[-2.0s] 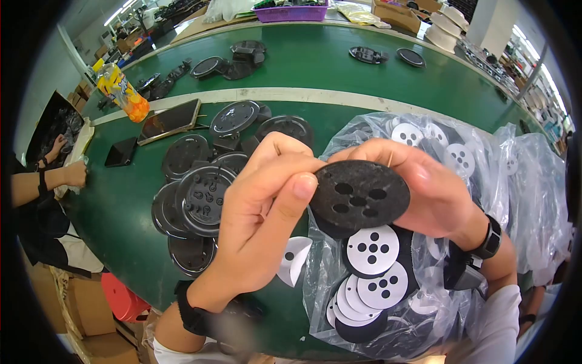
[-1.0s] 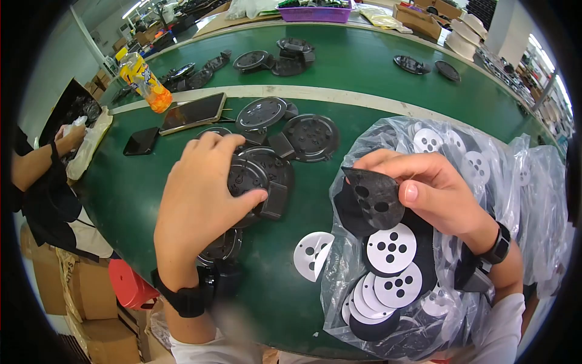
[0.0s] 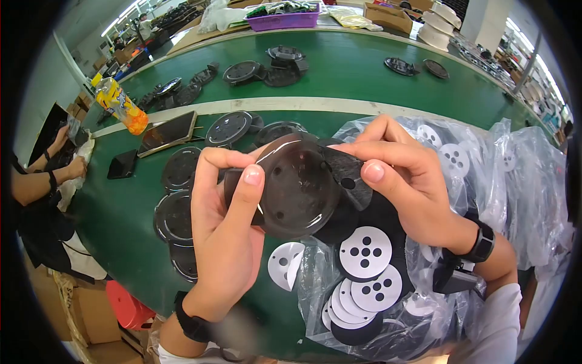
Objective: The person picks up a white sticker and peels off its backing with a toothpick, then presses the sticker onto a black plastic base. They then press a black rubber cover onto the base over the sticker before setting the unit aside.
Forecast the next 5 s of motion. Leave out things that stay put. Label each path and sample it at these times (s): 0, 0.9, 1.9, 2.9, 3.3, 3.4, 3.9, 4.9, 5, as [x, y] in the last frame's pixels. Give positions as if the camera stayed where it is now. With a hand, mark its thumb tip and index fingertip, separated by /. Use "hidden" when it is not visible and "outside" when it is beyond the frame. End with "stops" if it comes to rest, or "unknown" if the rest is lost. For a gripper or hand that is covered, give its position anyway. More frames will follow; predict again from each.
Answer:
black rubber adhesive pad: [348, 177] [362, 159] [336, 155] [317, 189] [312, 187] [310, 185] [322, 181] [316, 54] [316, 54]
round black plastic base: [293, 187] [302, 193] [312, 178] [312, 186] [307, 183] [307, 178] [322, 184] [316, 55] [316, 55]
left hand: [252, 167]/[250, 157] [266, 178]/[272, 167] [306, 215]/[301, 163] [281, 196]/[275, 178] [284, 184]/[264, 180] [283, 184]/[261, 177] [234, 151]/[238, 135] [309, 231]/[311, 206] [313, 236]/[318, 211]
right hand: [366, 169]/[336, 154] [378, 129]/[342, 134] [356, 165]/[335, 148] [344, 188]/[325, 164] [348, 180]/[340, 153] [352, 166]/[359, 142] [350, 173]/[343, 186] [344, 210]/[334, 182] [342, 215]/[334, 187]

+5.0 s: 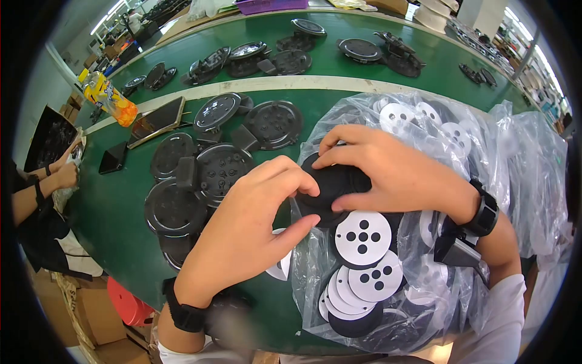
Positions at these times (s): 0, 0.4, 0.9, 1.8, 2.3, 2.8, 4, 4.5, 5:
black rubber adhesive pad: [336, 185] [311, 168] [292, 162] [292, 179] [303, 181] [302, 190] [307, 203] [313, 211] [325, 183]
wooden toothpick: hidden hidden [346, 142] [340, 163] [341, 163] [347, 192] [349, 174] [348, 190] [347, 206]
white sticker backing with holes: hidden [312, 170] [291, 165] [290, 182] [302, 183] [300, 193] [307, 208] [311, 216] [324, 204]
stack of white-backed pads: [331, 196] [321, 208] [295, 241] stops
left hand: [309, 221]/[314, 193] [310, 194]/[301, 163] [305, 181]/[293, 160] [304, 190]/[297, 167] [307, 194]/[306, 172] [316, 202]/[294, 183] [327, 207]/[319, 192] [336, 219]/[324, 203] [326, 207]/[340, 175]
right hand: [340, 198]/[331, 167] [342, 150]/[330, 142] [368, 140]/[339, 129] [361, 165]/[347, 159] [355, 167]/[349, 166] [352, 188]/[351, 174] [368, 168]/[362, 165] [341, 200]/[364, 177] [353, 182]/[364, 170]

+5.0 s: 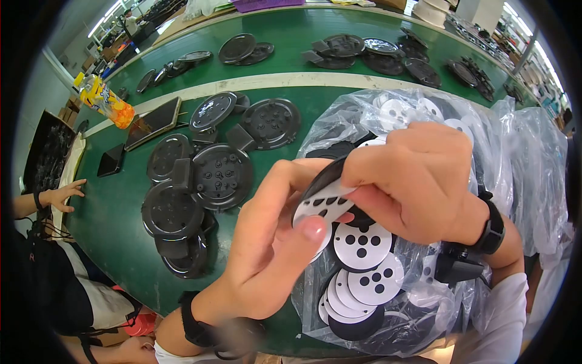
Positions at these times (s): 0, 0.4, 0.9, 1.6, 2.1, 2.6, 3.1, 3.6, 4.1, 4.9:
black rubber adhesive pad: [323, 187] [312, 169] [211, 130] [309, 209] [315, 198] [320, 168] [333, 155] [333, 141] [334, 143] [339, 150]
round black plastic base: [221, 176] [221, 176] [221, 176] [221, 176] [221, 176] [220, 177] [234, 139] [278, 136] [293, 140] [321, 148]
wooden toothpick: [347, 209] [346, 221] [335, 237] [358, 148] hidden hidden hidden hidden hidden hidden
white sticker backing with holes: [323, 207] [308, 196] [319, 266] [318, 281] stops
left hand: [324, 213]/[339, 177] [273, 174]/[304, 158] [191, 128]/[211, 120] [303, 208]/[284, 151] [301, 200]/[281, 135] [213, 215]/[214, 167] [239, 172]/[240, 153] [259, 169]/[266, 121] [275, 173]/[279, 154] [282, 170]/[292, 139]
right hand: [354, 183]/[364, 171] [349, 209]/[349, 194] [333, 250]/[334, 233] [366, 172]/[351, 179] [339, 242]/[301, 158] [341, 176]/[317, 126] [359, 154]/[323, 125] [355, 142]/[331, 115] [355, 143]/[330, 117] [345, 162]/[338, 121]

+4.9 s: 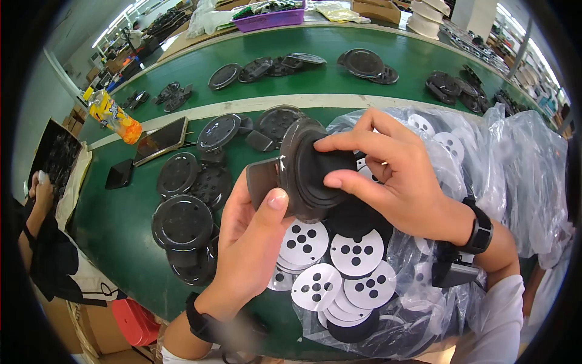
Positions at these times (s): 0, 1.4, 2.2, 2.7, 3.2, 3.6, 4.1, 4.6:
black rubber adhesive pad: [326, 171] [338, 12] [431, 47] stops
round black plastic base: [311, 170] [341, 13] [431, 47] stops
black rubber adhesive pad: [303, 239] [303, 239] [297, 241] [293, 192] [300, 200] [302, 198] [295, 207] [310, 218]
wooden toothpick: hidden [398, 103] [342, 169] [338, 173] [331, 175] [329, 177] [323, 188] [343, 209]
white sticker backing with holes: [303, 239] [303, 239] [297, 241] [293, 195] [300, 202] [303, 199] [295, 209] [313, 220]
left hand: [280, 189]/[288, 161] [209, 163]/[215, 145] [304, 241]/[296, 221] [292, 192]/[281, 170] [302, 210]/[303, 186] [303, 207]/[302, 190] [297, 206]/[297, 186] [317, 220]/[309, 203]
right hand: [335, 180]/[328, 145] [369, 102]/[339, 102] [338, 178]/[335, 176] [351, 175]/[343, 170] [345, 174]/[341, 174] [344, 176]/[341, 178] [344, 188]/[346, 182] [336, 199]/[337, 179]

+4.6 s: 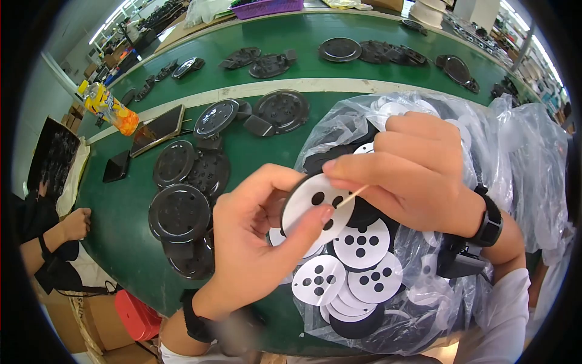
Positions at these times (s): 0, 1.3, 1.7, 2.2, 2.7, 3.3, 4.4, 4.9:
black rubber adhesive pad: [316, 207] [246, 152] [328, 219] [338, 190] [320, 191] [304, 227] [302, 245] [311, 251]
round black plastic base: [179, 213] [179, 213] [179, 213] [179, 213] [182, 215] [288, 237] [303, 254] [308, 250]
wooden toothpick: [352, 196] hidden [364, 162] [381, 159] [394, 157] [371, 200] hidden hidden
white sticker backing with holes: [318, 208] [323, 295] stops
left hand: [323, 209]/[315, 189] [220, 149]/[224, 134] [304, 198]/[300, 158] [260, 182]/[286, 156] [190, 207]/[173, 180] [278, 182]/[302, 181] [292, 192]/[329, 216] [291, 190]/[331, 205]
right hand: [344, 185]/[345, 163] [355, 167]/[339, 177] [382, 284]/[307, 151] [361, 230]/[327, 151] [346, 213]/[325, 144] [334, 244]/[310, 215] [331, 286]/[312, 249] [329, 291]/[312, 245]

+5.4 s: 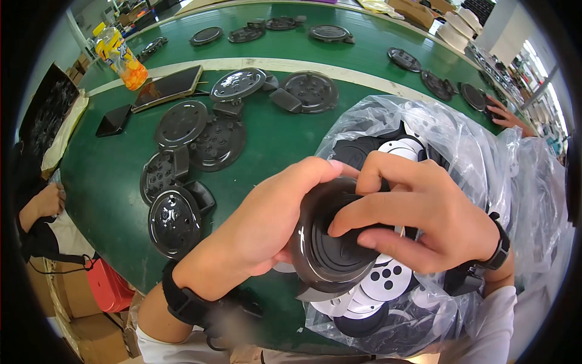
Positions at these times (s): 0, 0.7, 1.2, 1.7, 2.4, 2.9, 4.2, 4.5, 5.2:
black rubber adhesive pad: [344, 235] [341, 234] [330, 225] [337, 231] [350, 175] [361, 170] [433, 23] [444, 32] [444, 32]
round black plastic base: [336, 235] [333, 233] [326, 234] [328, 229] [351, 166] [368, 157] [433, 23] [444, 33] [444, 33]
round black plastic base: [309, 92] [309, 92] [309, 92] [309, 92] [309, 92] [309, 92] [309, 92] [309, 92] [277, 11]
wooden toothpick: hidden hidden [405, 232] hidden hidden [430, 155] [426, 115] [407, 124] [409, 197]
left hand: [329, 167]/[359, 183] [328, 169]/[360, 179] [321, 162]/[349, 174] [322, 155]/[357, 173] [363, 206]/[352, 104] [354, 148]/[345, 127] [268, 134]/[274, 89] [276, 128]/[310, 86] outside
right hand: [365, 249]/[349, 229] [370, 256]/[342, 225] [381, 229]/[342, 226] [369, 264]/[338, 221] [378, 186]/[367, 155] [385, 173]/[392, 171] [401, 119]/[378, 122] [393, 127]/[373, 142] [364, 256]/[362, 208]

